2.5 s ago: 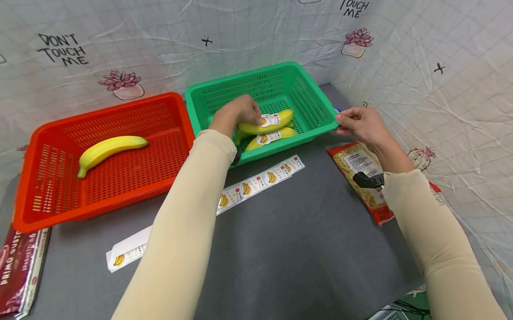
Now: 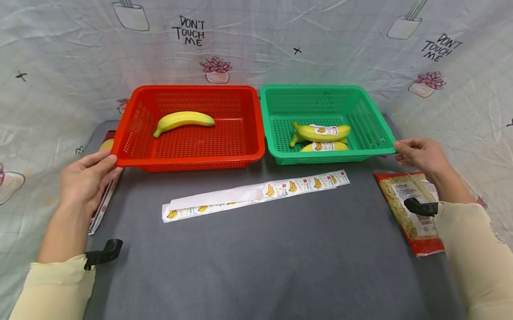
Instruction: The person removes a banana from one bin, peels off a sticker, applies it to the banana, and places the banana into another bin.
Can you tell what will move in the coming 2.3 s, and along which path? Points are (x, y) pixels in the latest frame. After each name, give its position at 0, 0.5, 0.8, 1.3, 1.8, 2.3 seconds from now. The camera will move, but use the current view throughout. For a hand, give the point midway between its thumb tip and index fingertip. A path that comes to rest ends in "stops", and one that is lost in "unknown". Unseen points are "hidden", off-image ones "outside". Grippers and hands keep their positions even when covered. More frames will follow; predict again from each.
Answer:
right hand: (393, 145) (355, 99) (245, 78) (196, 106) (195, 118) (194, 117)

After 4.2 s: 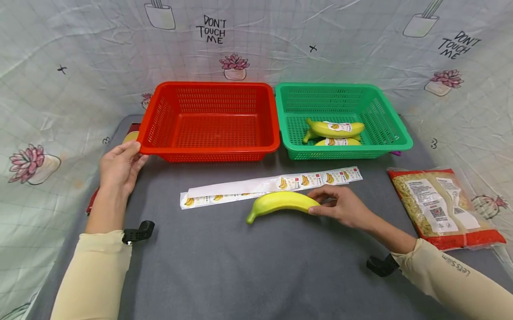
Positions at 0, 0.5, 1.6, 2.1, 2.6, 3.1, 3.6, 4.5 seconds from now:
left hand: (136, 140) (137, 139) (273, 176) stops
right hand: (308, 204) (310, 212) (310, 212) (309, 212) (309, 212) (309, 175) (286, 174) (288, 173)

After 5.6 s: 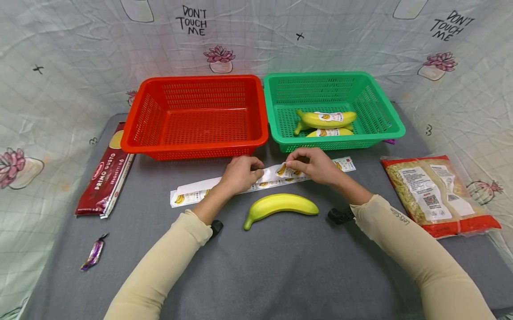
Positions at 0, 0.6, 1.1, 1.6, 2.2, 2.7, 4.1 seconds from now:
white sticker with banana picture: (285, 170) (285, 169) (284, 169) (289, 171) (283, 197) stops
left hand: (262, 169) (278, 170) (276, 171) (278, 173) (269, 201) (269, 207) (274, 208)
right hand: (285, 165) (285, 167) (286, 167) (294, 178) (294, 203) stops

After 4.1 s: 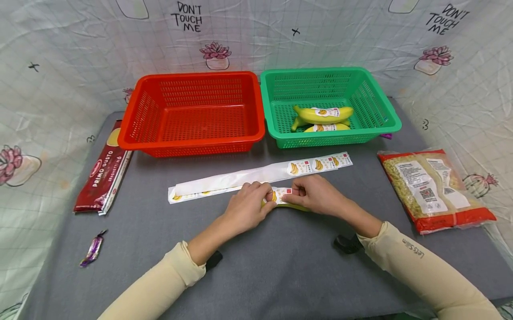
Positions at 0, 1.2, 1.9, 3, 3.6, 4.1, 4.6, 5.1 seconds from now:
yellow banana: (280, 198) (277, 198) (280, 197) (280, 199) (280, 198) (288, 187) (319, 123) (356, 79)
white sticker with banana picture: (281, 195) (279, 196) (281, 195) (281, 197) (280, 196) (286, 185) (316, 120) (357, 75)
left hand: (271, 204) (271, 199) (271, 198) (271, 198) (271, 198) (274, 187) (304, 121) (343, 75)
right hand: (290, 201) (282, 198) (284, 198) (399, 119) (397, 122) stops

